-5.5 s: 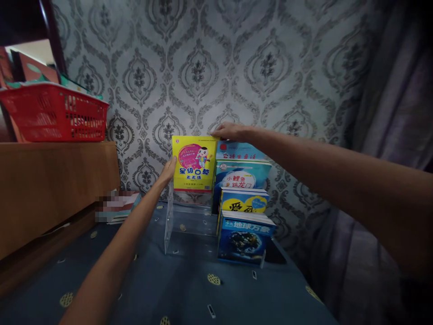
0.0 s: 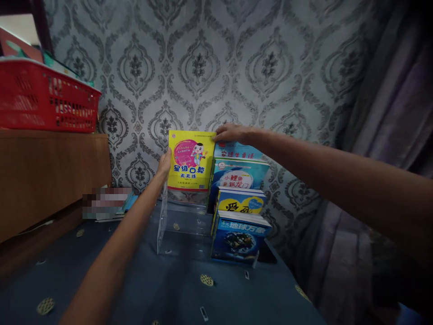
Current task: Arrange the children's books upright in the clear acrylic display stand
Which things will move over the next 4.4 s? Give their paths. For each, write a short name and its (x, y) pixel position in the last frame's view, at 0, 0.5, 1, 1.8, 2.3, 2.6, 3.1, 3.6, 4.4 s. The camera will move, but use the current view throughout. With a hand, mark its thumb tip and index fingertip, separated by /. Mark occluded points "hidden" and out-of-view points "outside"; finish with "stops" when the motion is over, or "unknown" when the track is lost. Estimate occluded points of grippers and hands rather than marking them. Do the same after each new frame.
left hand: (171, 146)/(178, 153) (181, 156)/(182, 154) (180, 158)/(181, 157) (177, 162)/(178, 158) (175, 163)/(177, 158) (174, 162)/(176, 158) (175, 164)/(176, 159) (176, 163)/(177, 159) (116, 214)/(114, 202)
right hand: (209, 140)/(213, 143) (215, 139)/(218, 141) (218, 138)/(217, 135) (220, 145)/(215, 140) (215, 144)/(214, 139) (217, 144)/(214, 139) (216, 144)/(214, 137) (220, 140)/(216, 133) outside

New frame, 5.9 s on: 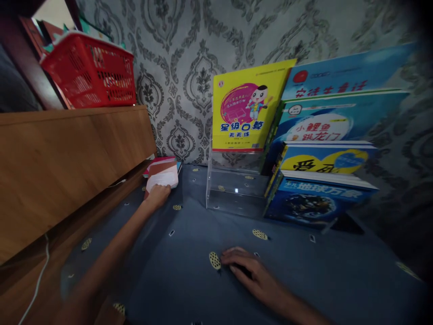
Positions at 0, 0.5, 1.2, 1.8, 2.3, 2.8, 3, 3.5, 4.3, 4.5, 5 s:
red-brown and white picture puzzle book: (162, 175) (183, 221) (222, 266) outside outside outside outside outside outside outside outside
left hand: (166, 191)/(167, 191) (176, 198)/(176, 198) (191, 232)/(188, 224) (268, 286)/(264, 289) (257, 274)/(267, 265) (265, 269)/(270, 259) (269, 270)/(271, 262) (248, 249)/(253, 232) (249, 259)/(255, 235) (249, 257)/(256, 236) (261, 266)/(264, 252)
right hand: (228, 266)/(219, 266) (231, 268)/(219, 268) outside/(217, 319) outside/(276, 306) (286, 291)/(275, 259) (338, 297)/(338, 270) (338, 297)/(338, 271) (272, 302)/(254, 280) (264, 272)/(252, 258) outside/(254, 314) (294, 324)/(268, 285)

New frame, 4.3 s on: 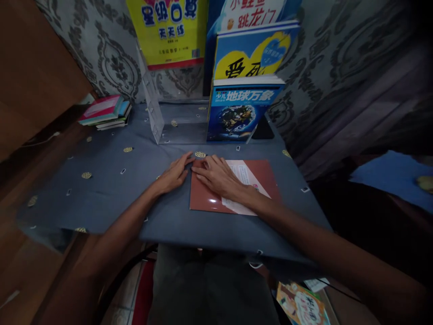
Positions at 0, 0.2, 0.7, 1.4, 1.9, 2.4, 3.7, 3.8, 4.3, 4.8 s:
left hand: (188, 171)/(194, 153) (188, 170)/(195, 154) (194, 172)/(200, 163) (200, 176)/(204, 165) (214, 194)/(212, 181) (219, 208)/(216, 203) (211, 170)/(202, 182) (214, 175)/(202, 186) (205, 158)/(208, 159) (204, 161)/(210, 157)
right hand: (196, 175)/(191, 170) (193, 208)/(185, 201) (205, 196)/(195, 181) (252, 178)/(251, 163) (257, 215)/(255, 186) (267, 228)/(262, 197) (259, 176)/(257, 177) (258, 177)/(256, 179) (258, 178)/(256, 171) (200, 166)/(201, 149)

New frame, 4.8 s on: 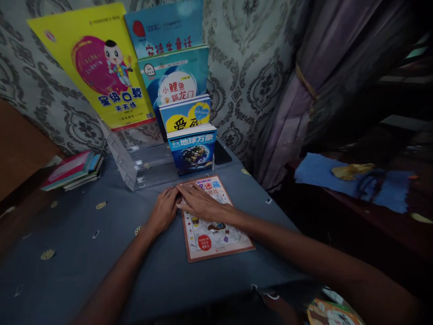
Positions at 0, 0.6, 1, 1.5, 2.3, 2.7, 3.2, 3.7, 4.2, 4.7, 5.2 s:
left hand: (179, 199)/(184, 193) (181, 199)/(184, 190) (183, 213)/(184, 192) (186, 212)/(185, 192) (217, 198)/(226, 193) (225, 227)/(245, 227) (220, 247)/(257, 249) (226, 242)/(251, 242) (176, 193)/(185, 187) (176, 194)/(184, 187) (185, 203)/(189, 194)
right hand: (175, 206)/(174, 188) (209, 184)/(206, 178) (216, 173)/(209, 175) (217, 171)/(209, 169) (219, 169)/(211, 165) (218, 170)/(211, 166) (216, 171)/(209, 168) (213, 180)/(209, 175) (194, 199)/(182, 195) (191, 229)/(178, 228) (203, 276)/(183, 264)

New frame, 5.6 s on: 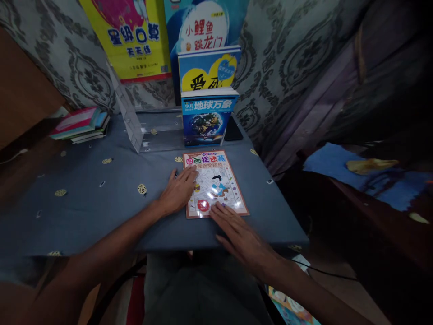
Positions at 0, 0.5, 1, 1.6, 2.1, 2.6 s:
left hand: (192, 183)/(198, 174) (193, 183)/(199, 174) (193, 182)/(199, 174) (194, 183)/(199, 174) (193, 182)/(196, 163) (195, 176)/(194, 168)
right hand: (219, 233)/(207, 210) (245, 217)/(231, 206) (215, 170)/(210, 160) (219, 180)/(217, 165) (221, 199)/(217, 181) (221, 198)/(217, 181)

